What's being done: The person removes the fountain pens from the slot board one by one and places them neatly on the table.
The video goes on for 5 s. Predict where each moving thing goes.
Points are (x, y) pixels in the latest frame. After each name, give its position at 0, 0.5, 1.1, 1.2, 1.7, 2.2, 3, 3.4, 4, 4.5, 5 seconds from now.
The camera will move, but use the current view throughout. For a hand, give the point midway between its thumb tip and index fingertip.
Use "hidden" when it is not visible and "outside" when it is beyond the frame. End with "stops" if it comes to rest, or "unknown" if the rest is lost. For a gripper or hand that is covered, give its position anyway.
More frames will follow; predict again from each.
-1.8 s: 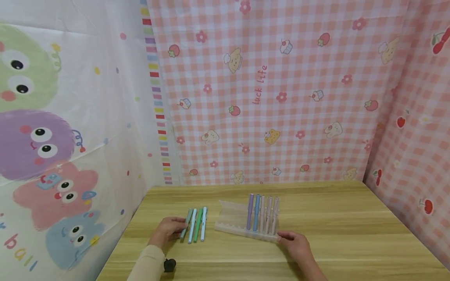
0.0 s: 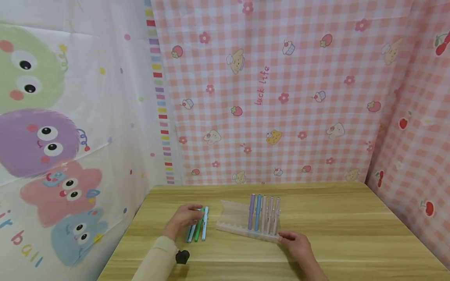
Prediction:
purple fountain pen: (251, 212) (251, 212) (251, 212) (251, 212) (251, 212) (251, 212) (252, 212) (252, 211) (244, 203) (229, 200) (212, 200)
left hand: (203, 207) (212, 205) (225, 207) (228, 207) (239, 209) (247, 209) (250, 211) (251, 211) (244, 201) (229, 197) (213, 197)

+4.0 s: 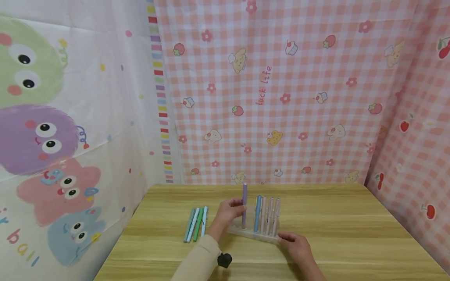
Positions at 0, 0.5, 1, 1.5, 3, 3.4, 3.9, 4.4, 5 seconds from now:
purple fountain pen: (244, 204) (229, 200) (211, 200) (192, 203) (181, 219) (182, 222) (183, 223) stops
left hand: (244, 202) (229, 197) (212, 197) (194, 201) (183, 216) (184, 219) (187, 219) (185, 218) (196, 208)

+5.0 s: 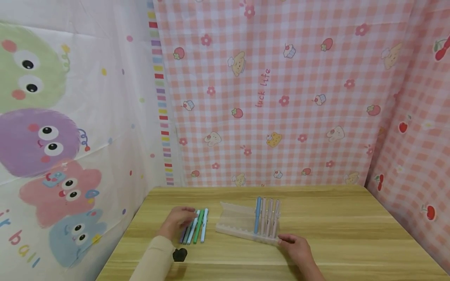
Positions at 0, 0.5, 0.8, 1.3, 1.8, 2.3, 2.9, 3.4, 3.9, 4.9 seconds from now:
blue fountain pen: (257, 215) (257, 215) (257, 215) (257, 215) (257, 215) (257, 215) (257, 215) (257, 214) (252, 209) (208, 205)
left hand: (196, 210) (210, 207) (218, 207) (231, 209) (246, 211) (252, 213) (256, 216) (255, 215) (251, 207) (209, 202)

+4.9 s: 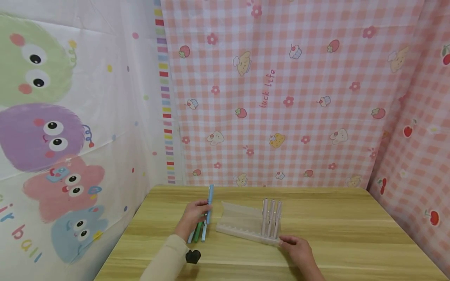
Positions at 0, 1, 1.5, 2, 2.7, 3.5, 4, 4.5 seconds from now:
blue fountain pen: (210, 205) (180, 214) (177, 218) (179, 221) (182, 224) stops
left hand: (211, 201) (182, 212) (179, 215) (181, 218) (182, 219) (187, 212) (200, 208) (213, 209)

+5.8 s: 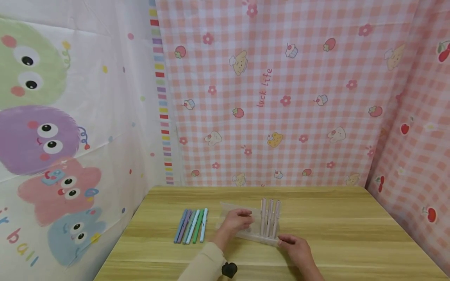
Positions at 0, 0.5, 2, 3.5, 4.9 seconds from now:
pale pink fountain pen: (263, 217) (263, 217) (262, 213) (191, 205) (171, 221)
left hand: (250, 213) (259, 216) (260, 213) (193, 201) (173, 217)

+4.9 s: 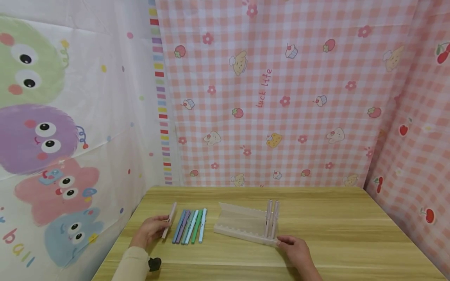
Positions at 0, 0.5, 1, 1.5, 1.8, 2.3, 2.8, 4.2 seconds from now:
left hand: (172, 217) (174, 219) (174, 220) (176, 216) (184, 211) (201, 207) (221, 208) (264, 219)

